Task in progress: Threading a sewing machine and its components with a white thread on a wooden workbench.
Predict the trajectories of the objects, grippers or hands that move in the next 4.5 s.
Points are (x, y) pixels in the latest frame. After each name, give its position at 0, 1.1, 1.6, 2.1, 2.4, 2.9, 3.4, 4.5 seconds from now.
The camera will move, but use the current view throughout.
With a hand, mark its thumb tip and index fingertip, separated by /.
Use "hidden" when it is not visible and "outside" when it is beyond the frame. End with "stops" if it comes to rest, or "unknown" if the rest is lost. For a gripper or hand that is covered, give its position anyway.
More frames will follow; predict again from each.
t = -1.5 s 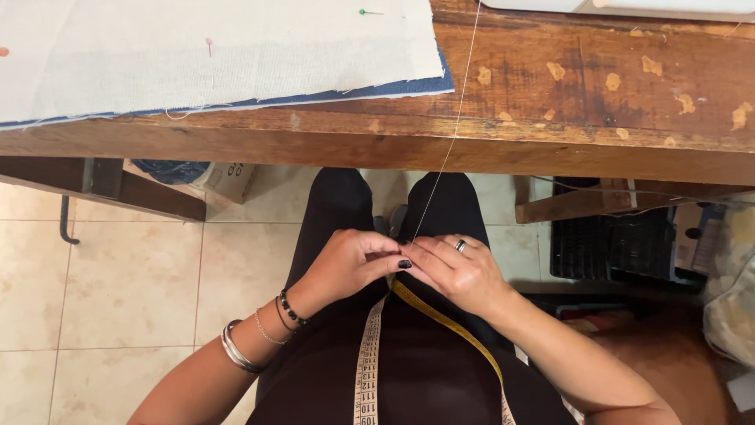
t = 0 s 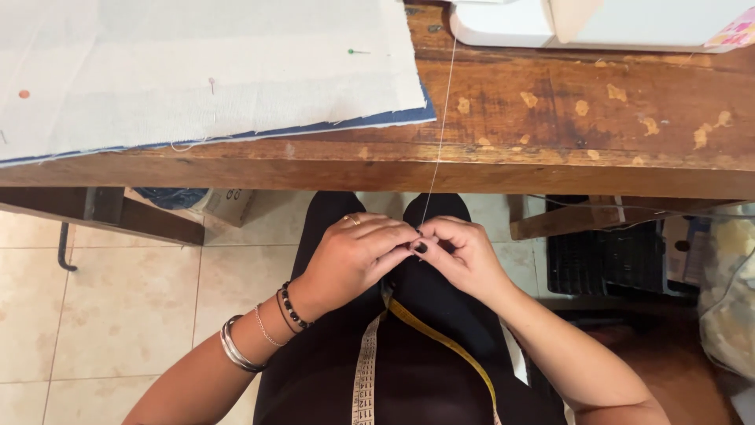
small bobbin with white thread: (415, 243) (433, 209) (403, 288) (406, 281) (407, 278) (406, 266) (411, 256) (433, 224)
left hand: (414, 250)/(420, 238) (432, 243)/(430, 194) (401, 297)/(398, 275) (404, 291)/(410, 272) (404, 283)/(411, 271) (408, 279)/(404, 262) (411, 267)/(414, 248) (426, 236)/(422, 208)
right hand: (414, 242)/(414, 247) (427, 220)/(429, 203) (404, 297)/(404, 280) (412, 293)/(413, 268) (404, 285)/(406, 274) (411, 271)/(408, 257) (406, 264)/(410, 249) (431, 233)/(434, 212)

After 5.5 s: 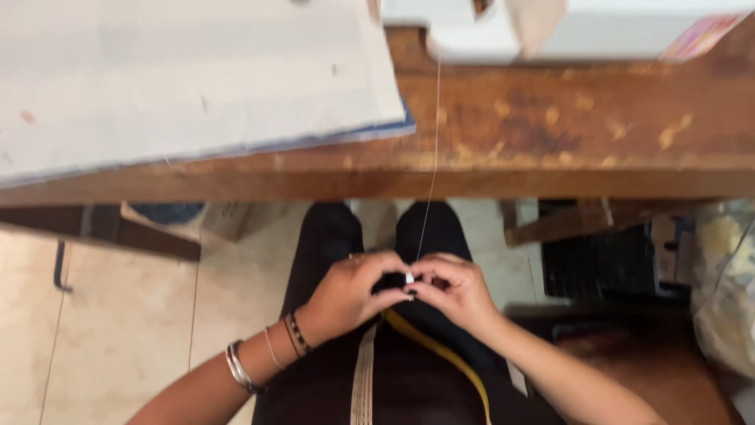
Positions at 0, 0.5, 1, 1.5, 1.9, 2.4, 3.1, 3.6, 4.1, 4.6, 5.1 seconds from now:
small bobbin with white thread: (409, 279) (411, 276) (418, 266) (399, 268) (398, 271) (397, 279) (399, 275) (406, 266) (409, 261) (413, 243) (418, 234)
left hand: (409, 292)/(405, 261) (410, 285)/(394, 246) (416, 274)/(411, 246) (398, 260)/(379, 253) (399, 280)/(382, 257) (400, 285)/(386, 269) (398, 285)/(383, 256) (409, 285)/(400, 248) (407, 272)/(385, 243) (408, 260)/(388, 226) (415, 247)/(393, 224)
right hand: (408, 286)/(409, 272) (406, 286)/(407, 272) (423, 259)/(416, 262) (409, 254)/(401, 253) (407, 263)/(405, 259) (400, 286)/(395, 281) (393, 296)/(394, 262) (403, 276)/(403, 259) (404, 283)/(409, 248) (409, 253)/(410, 235) (420, 262)/(426, 217)

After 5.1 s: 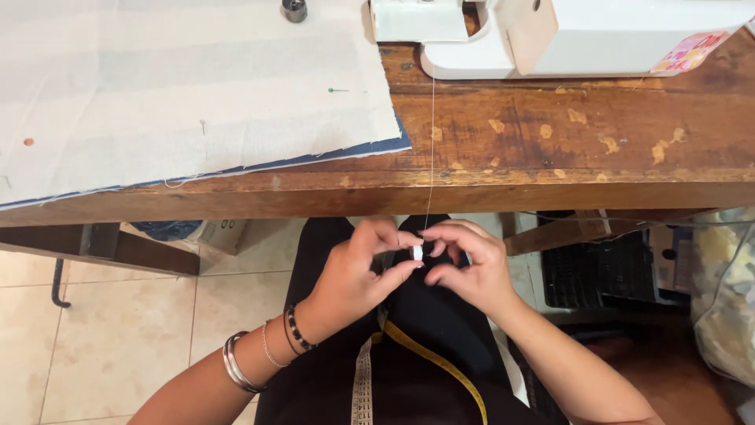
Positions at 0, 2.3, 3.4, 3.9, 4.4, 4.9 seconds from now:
small bobbin with white thread: (418, 253) hidden (418, 260) (414, 255) (405, 295) (405, 286)

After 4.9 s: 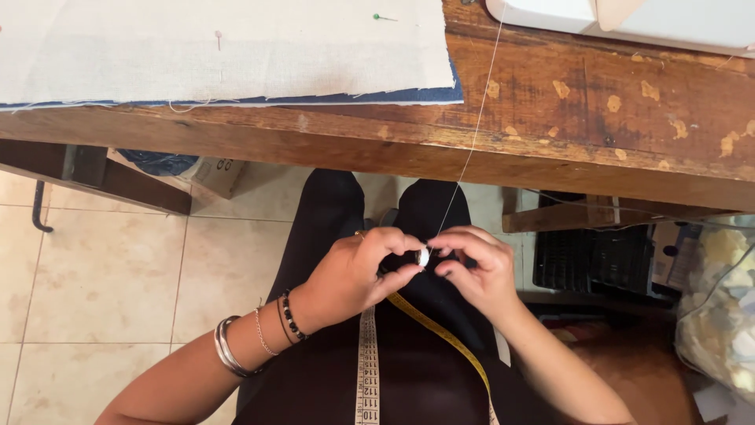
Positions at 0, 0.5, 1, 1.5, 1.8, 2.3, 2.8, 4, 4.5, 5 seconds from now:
small bobbin with white thread: (423, 256) (425, 243) (434, 228) (441, 215) (441, 207) (403, 265) (400, 260) (420, 233) (429, 228) (438, 211)
left hand: (419, 269)/(403, 247) (420, 270)/(397, 230) (429, 241)/(407, 219) (435, 236)/(409, 199) (435, 220)/(405, 188) (400, 277)/(380, 253) (395, 270)/(379, 252) (411, 251)/(390, 215) (425, 241)/(410, 218) (431, 232)/(410, 189)
right hand: (427, 272)/(429, 243) (421, 253)/(423, 233) (438, 247)/(443, 214) (439, 225)/(441, 204) (440, 220)/(442, 199) (409, 284)/(411, 256) (399, 267)/(398, 258) (416, 244)/(419, 222) (440, 242)/(433, 215) (434, 224)/(440, 199)

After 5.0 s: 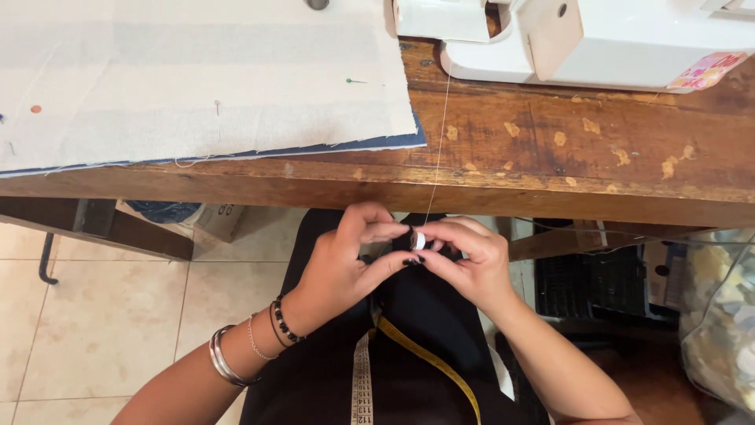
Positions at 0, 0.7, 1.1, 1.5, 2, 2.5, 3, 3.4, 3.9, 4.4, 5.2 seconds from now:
small bobbin with white thread: (419, 241) (422, 229) (404, 282) (394, 295) (397, 289) (399, 276) (397, 270) (406, 262) (411, 258) (426, 248) (401, 282)
left hand: (412, 259)/(390, 222) (416, 241)/(393, 229) (398, 292)/(386, 281) (392, 304)/(376, 275) (399, 295)/(386, 284) (391, 286)/(367, 257) (396, 279)/(377, 264) (403, 279)/(386, 259) (409, 269)/(388, 241) (424, 268)/(411, 248) (396, 291)/(374, 272)
right hand: (415, 253)/(419, 230) (420, 231)/(417, 231) (403, 288)/(403, 272) (393, 301)/(392, 286) (405, 288)/(399, 285) (396, 285)/(397, 266) (408, 273)/(405, 258) (403, 272)/(406, 254) (415, 274)/(421, 243) (424, 255)/(423, 237) (406, 287)/(405, 269)

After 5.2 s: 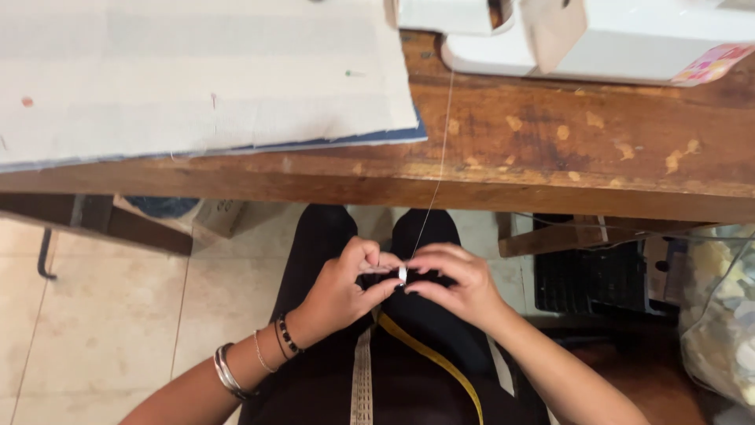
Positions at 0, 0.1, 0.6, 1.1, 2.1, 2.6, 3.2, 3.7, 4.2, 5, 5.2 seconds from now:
small bobbin with white thread: (402, 275) (400, 276) (399, 265) (395, 255) (413, 238) (425, 225) (391, 283) (400, 274) (398, 265) (412, 247) (413, 243)
left hand: (398, 284)/(375, 265) (397, 286)/(376, 269) (395, 288)/(371, 262) (394, 269)/(369, 249) (413, 253)/(389, 226) (418, 248)/(400, 223) (394, 292)/(377, 261) (395, 284)/(390, 275) (393, 275)/(370, 240) (403, 268)/(377, 228) (409, 258)/(386, 221)
right hand: (408, 280)/(407, 261) (413, 275)/(412, 260) (399, 276)/(398, 256) (401, 273)/(405, 243) (414, 255)/(425, 221) (421, 235)/(424, 226) (394, 294)/(392, 279) (393, 281)/(394, 277) (396, 268)/(397, 253) (406, 258)/(411, 236) (410, 250)/(413, 231)

